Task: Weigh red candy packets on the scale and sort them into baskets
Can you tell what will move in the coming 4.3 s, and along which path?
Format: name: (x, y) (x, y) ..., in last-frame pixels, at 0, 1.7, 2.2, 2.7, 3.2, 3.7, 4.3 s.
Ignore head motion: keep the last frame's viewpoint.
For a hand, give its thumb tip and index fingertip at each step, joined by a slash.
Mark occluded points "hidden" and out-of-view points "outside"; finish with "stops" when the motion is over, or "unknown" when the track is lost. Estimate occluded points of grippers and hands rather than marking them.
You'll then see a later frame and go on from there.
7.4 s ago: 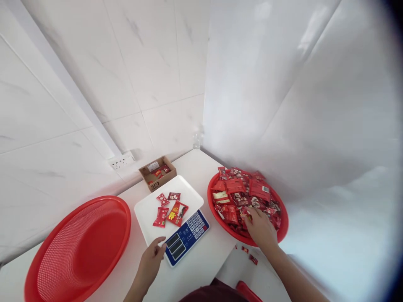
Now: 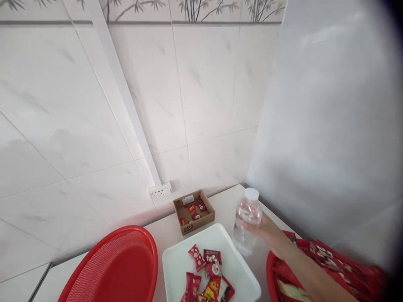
clear plastic water bottle: (247, 223) (239, 182) stops
red plastic mesh basket: (113, 273) (113, 273) (113, 273) (113, 273) outside outside outside
right hand: (243, 222)/(238, 207) outside outside outside outside outside unknown

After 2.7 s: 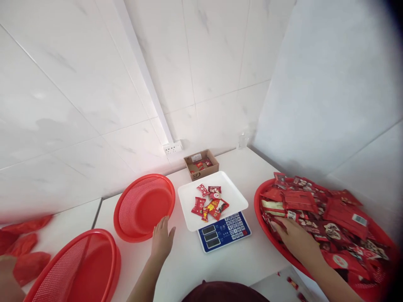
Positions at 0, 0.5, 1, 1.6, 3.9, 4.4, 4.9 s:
red plastic mesh basket: (145, 207) (152, 220) (149, 223) (149, 223) hidden (136, 209) (136, 209)
small red and white candy packet: hidden hidden (250, 220) hidden (203, 193) stops
handful of red candy packets: hidden hidden hidden hidden hidden (324, 244) (340, 246)
left hand: (172, 226)/(170, 217) (171, 237)/(173, 231) (206, 213)/(204, 201) (175, 204)/(177, 194) unknown
right hand: (275, 222)/(274, 220) (277, 215)/(275, 214) (259, 220)/(258, 221) unknown

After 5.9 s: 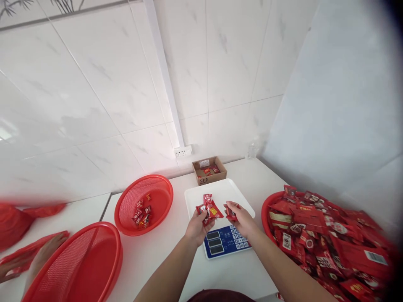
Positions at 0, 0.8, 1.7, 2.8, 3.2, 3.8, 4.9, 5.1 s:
red plastic mesh basket: (144, 204) (144, 204) (144, 204) (144, 204) (143, 210) (79, 256) (84, 255) (84, 255)
red plastic mesh basket: (76, 266) (76, 266) (76, 266) (76, 266) (114, 290) (157, 225) stops
red packet with round logo: (230, 213) (246, 223) (229, 247) (165, 213) stops
left hand: (207, 210)/(206, 208) (209, 211)/(201, 202) (222, 258)/(220, 257) (116, 244)/(129, 228) (117, 246)/(123, 236) (124, 227)/(116, 234) (175, 217)/(167, 215) (187, 217)/(184, 215)
right hand: (227, 203)/(228, 205) (241, 218)/(244, 213) (231, 242)/(233, 246) (249, 256)/(246, 257) (250, 257)/(247, 258) (235, 231)/(233, 229) (217, 211)/(210, 204) (216, 207)/(213, 207)

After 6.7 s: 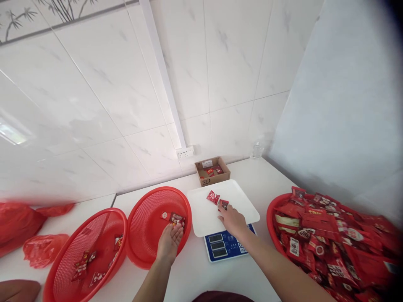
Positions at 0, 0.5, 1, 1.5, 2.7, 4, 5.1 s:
small dark red candy packet: (223, 204) (195, 207) (152, 211) stops
left hand: (174, 223)/(174, 221) (190, 240)/(186, 229) (190, 251)/(187, 237) (184, 255)/(184, 237) (199, 234)/(197, 221) unknown
right hand: (221, 215)/(219, 208) (204, 207)/(201, 194) (217, 203)/(214, 197) (208, 204)/(205, 195) (331, 281)/(329, 264) (359, 265)/(341, 253) (223, 215)/(222, 212)

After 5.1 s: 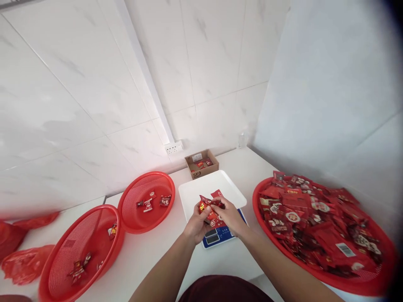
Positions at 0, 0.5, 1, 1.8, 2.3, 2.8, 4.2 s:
red and yellow candy packet: (205, 208) (198, 196) (196, 199) stops
dark red candy packet: (216, 204) (215, 193) (218, 200) (218, 195) stops
small red and white candy packet: hidden hidden (223, 190) (216, 209) (221, 258) (217, 256) (210, 200)
red packet with white lettering: hidden hidden hidden (212, 228) (204, 248) (202, 249) (187, 234)
left hand: (208, 204)/(206, 202) (200, 191)/(192, 186) (199, 204)/(187, 196) (215, 229)/(218, 231) (210, 247)/(210, 242) (214, 256)/(210, 244) (192, 233)/(192, 231)
right hand: (213, 204)/(211, 202) (216, 188)/(217, 186) (218, 192)/(217, 187) (216, 218)/(210, 213) (221, 261)/(215, 238) (216, 260)/(211, 245) (210, 198)/(211, 200)

